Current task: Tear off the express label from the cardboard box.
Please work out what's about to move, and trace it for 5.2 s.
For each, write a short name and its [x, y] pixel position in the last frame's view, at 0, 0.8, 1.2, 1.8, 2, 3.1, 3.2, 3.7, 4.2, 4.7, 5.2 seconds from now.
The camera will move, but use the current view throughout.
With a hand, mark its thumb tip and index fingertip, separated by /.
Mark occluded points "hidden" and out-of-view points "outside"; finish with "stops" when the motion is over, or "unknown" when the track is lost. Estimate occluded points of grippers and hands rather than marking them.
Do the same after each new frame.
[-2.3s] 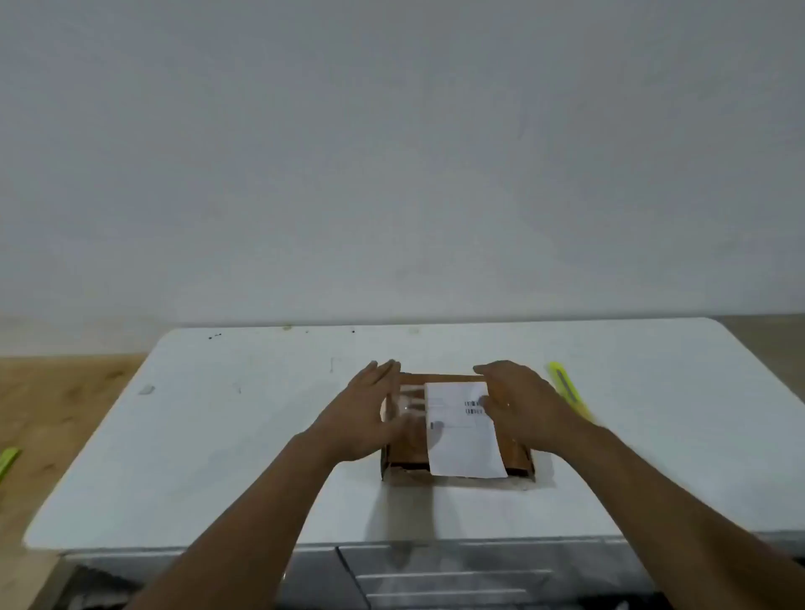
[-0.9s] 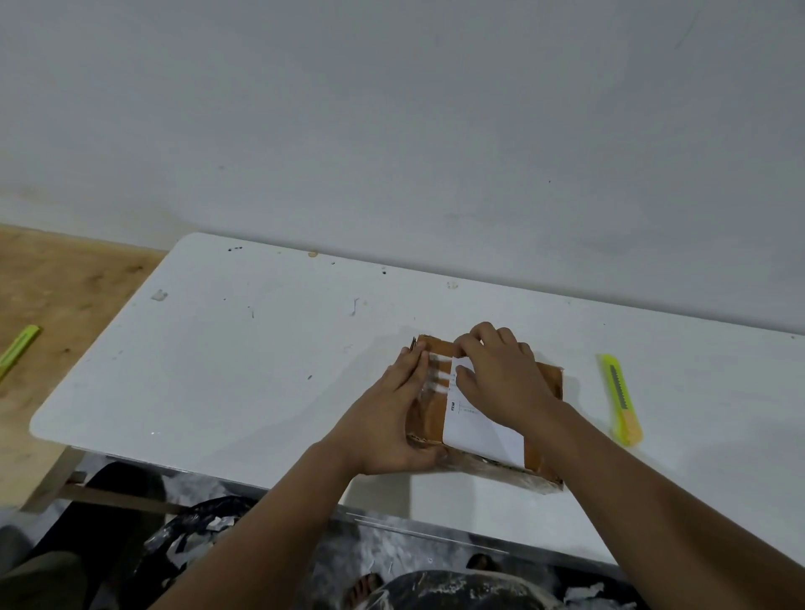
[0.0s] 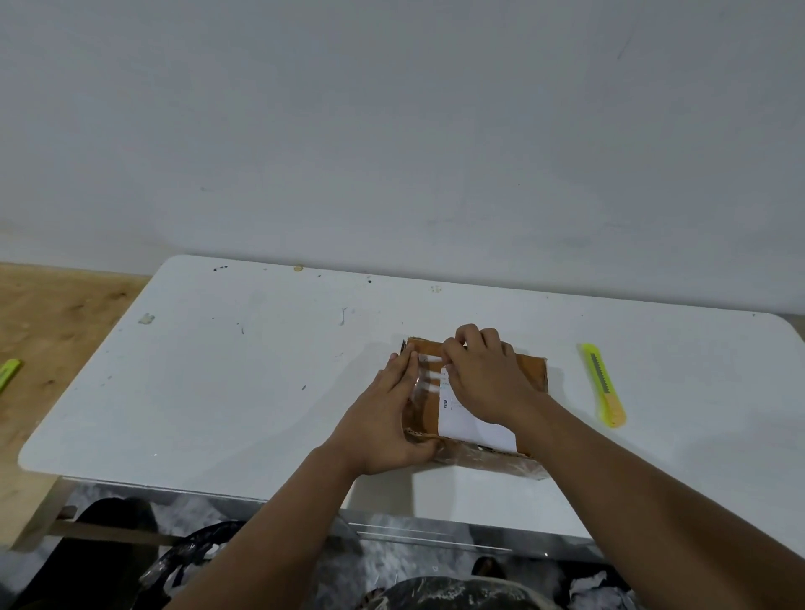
brown cardboard box: [475, 405] [466, 409] [469, 406] [472, 401] [474, 401] [480, 400] [479, 401] [491, 399] [494, 403] [492, 400] [500, 401]
white paper express label: [474, 413] [474, 414] [478, 415] [479, 406] [482, 408] [490, 412] [489, 415] [507, 413] [507, 415] [505, 416] [520, 419]
left hand: [444, 440]/[419, 345] [436, 375]/[437, 324] [433, 371]/[434, 326] [432, 370]/[434, 325] [439, 355]/[440, 326] [449, 354]/[481, 337] [448, 356]/[483, 341] [498, 341]/[487, 339] [505, 342]/[495, 349] [507, 342]/[498, 348] [512, 340]/[500, 349]
right hand: [451, 364]/[448, 354] [457, 356]/[453, 354] [462, 354]/[464, 361] [497, 358]/[488, 334] [497, 364]/[487, 335] [525, 376]/[516, 378] [525, 379]/[516, 382] [534, 368]/[535, 325] [534, 358]/[519, 356] [548, 382]/[544, 389] [565, 404]/[563, 404]

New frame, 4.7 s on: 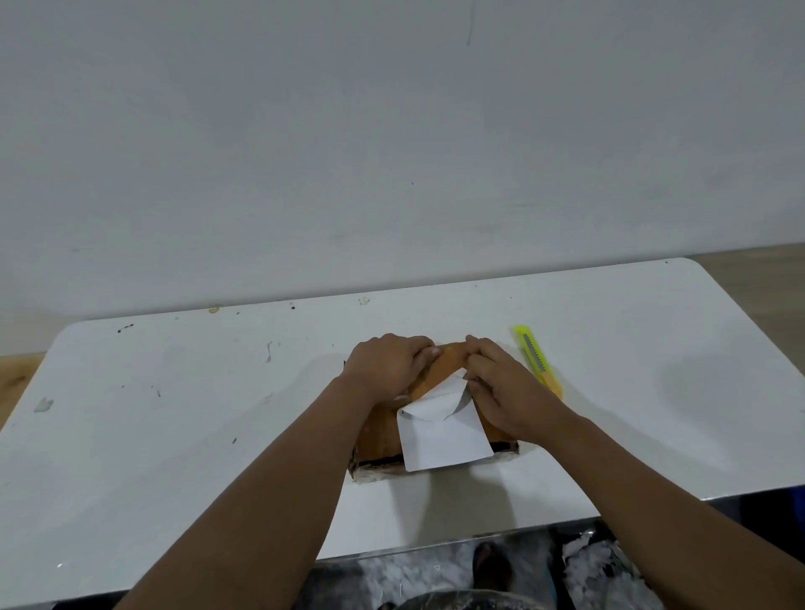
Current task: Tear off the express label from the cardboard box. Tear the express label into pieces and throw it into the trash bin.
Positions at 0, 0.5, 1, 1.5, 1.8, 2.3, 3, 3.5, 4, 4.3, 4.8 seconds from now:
brown cardboard box: [428, 409] [434, 406] [439, 406] [441, 405] [444, 399] [445, 396] [445, 395] [440, 398] [413, 387] [416, 381] [416, 381]
white paper express label: [441, 423] [453, 425] [459, 430] [463, 430] [475, 421] [473, 417] [473, 410] [500, 414] [550, 372] [545, 372] [631, 469]
left hand: [433, 345]/[430, 350] [437, 342]/[432, 351] [440, 342]/[435, 350] [438, 339]/[435, 350] [438, 332]/[427, 346] [437, 328]/[429, 334] [468, 350]/[457, 312] [469, 356]/[464, 319] [446, 346]/[439, 307] [526, 354]/[531, 317] [644, 424]/[641, 437]
right hand: [477, 378]/[475, 386] [493, 399]/[492, 399] [504, 419]/[505, 427] [517, 424]/[520, 433] [527, 419]/[526, 416] [504, 438]/[477, 380] [469, 416]/[463, 406] [524, 414]/[513, 418] [593, 369]/[576, 375] [591, 371]/[577, 376] [675, 474]/[660, 468]

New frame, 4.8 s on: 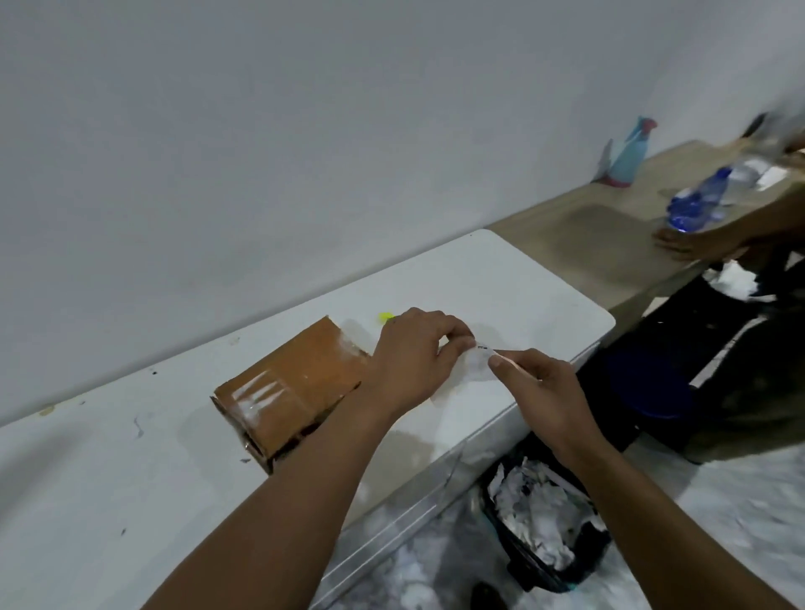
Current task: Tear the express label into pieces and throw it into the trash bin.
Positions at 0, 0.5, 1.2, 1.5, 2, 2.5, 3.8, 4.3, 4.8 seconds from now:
white paper express label: [470, 367] [588, 431] [698, 464] [684, 453] [661, 432] [758, 458] [668, 439] [682, 422] [689, 418]
left hand: [467, 333]/[470, 344] [584, 388]/[582, 394] [694, 420]/[693, 428] [693, 415]/[694, 422] [656, 390]/[661, 403] [633, 369]/[631, 370] [693, 406]/[688, 372] [704, 389]/[691, 357] [712, 386]/[701, 381]
right hand: [492, 356]/[485, 357] [604, 408]/[593, 411] [720, 434]/[710, 423] [705, 424]/[704, 425] [707, 437]/[703, 433] outside [691, 407]/[693, 407] [705, 387]/[705, 396] [719, 390]/[717, 395]

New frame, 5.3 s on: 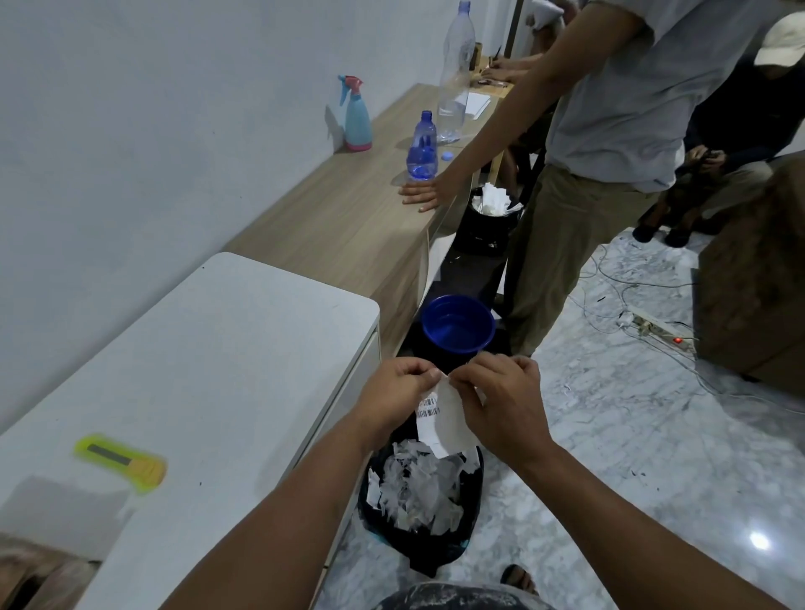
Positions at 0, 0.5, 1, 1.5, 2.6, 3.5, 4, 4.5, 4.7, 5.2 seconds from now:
white paper express label: [444, 419] [469, 421] [459, 386] [453, 400] [464, 424] [443, 387] [439, 389] [448, 399] [441, 402] [436, 407]
left hand: [439, 373]/[449, 385] [389, 352]/[395, 367] [452, 351]/[458, 369] [448, 373]/[452, 382] [398, 365]/[404, 373] [436, 367]/[441, 369] [428, 374]/[434, 377] [440, 402]/[439, 392] [435, 399]/[434, 394] [433, 404]/[432, 400]
right hand: [457, 379]/[454, 383] [497, 415]/[496, 420] [489, 363]/[484, 365] [472, 388]/[471, 384] [480, 410]/[479, 410] [440, 385]/[481, 324] [434, 398]/[437, 372] [447, 401]/[447, 395] [439, 404]/[440, 396] [441, 401]/[438, 400]

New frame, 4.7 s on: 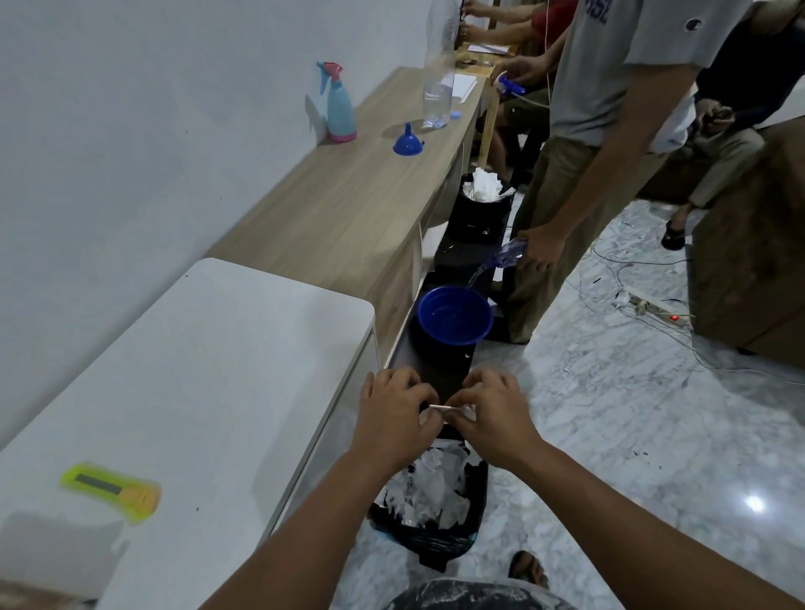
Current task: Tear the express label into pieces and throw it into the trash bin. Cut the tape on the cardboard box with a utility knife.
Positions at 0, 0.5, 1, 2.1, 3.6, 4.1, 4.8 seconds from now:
brown cardboard box: outside outside outside outside [52, 607] [49, 594] [46, 590]
yellow-green utility knife: [111, 491] [111, 491] [111, 491] [111, 491] [29, 502] [37, 532] [80, 563]
left hand: [438, 405]/[436, 399] [436, 409]/[435, 404] [431, 412]/[427, 405] outside outside outside outside
right hand: [443, 410]/[443, 401] [445, 406]/[441, 405] [446, 412]/[453, 407] [229, 586]/[219, 598] [56, 510]/[42, 496] [70, 559]/[19, 509] [126, 545]/[71, 544]

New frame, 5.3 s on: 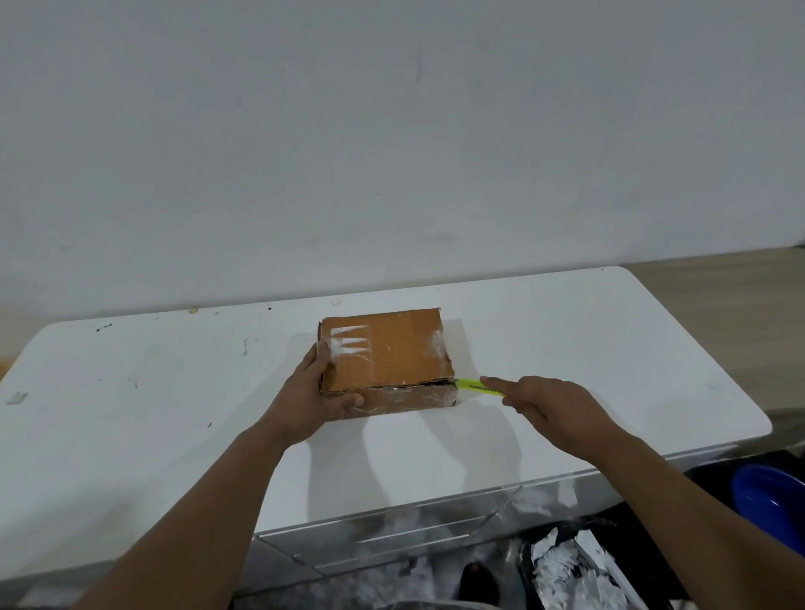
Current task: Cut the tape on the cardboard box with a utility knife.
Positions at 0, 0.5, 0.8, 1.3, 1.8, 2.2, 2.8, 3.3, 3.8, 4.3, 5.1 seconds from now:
brown cardboard box: [386, 361] [388, 362] [388, 362] [387, 364] [378, 352] [351, 350] [333, 354] [332, 353] [330, 352] [324, 351] [298, 362]
yellow-green utility knife: [485, 387] [479, 395] [468, 398] [482, 409] [449, 367] [407, 340] [408, 339] [418, 436] [404, 422] [417, 407] [387, 341]
left hand: [361, 396]/[343, 341] [365, 396]/[345, 342] [367, 399]/[342, 340] [365, 400]/[344, 342] [375, 391]/[336, 342] [328, 405]/[322, 386] [344, 408]/[382, 366] [353, 405]/[382, 363] [358, 406]/[380, 360] [364, 395]/[377, 353] [295, 417]/[313, 367]
right hand: [516, 399]/[486, 375] [507, 405]/[479, 384] [492, 403]/[462, 382] [513, 424]/[483, 395] [456, 382]/[452, 346] [411, 353]/[405, 320] [411, 349]/[414, 324] [430, 452]/[419, 415] [422, 447]/[405, 410] [426, 422]/[415, 391] [389, 352]/[393, 327]

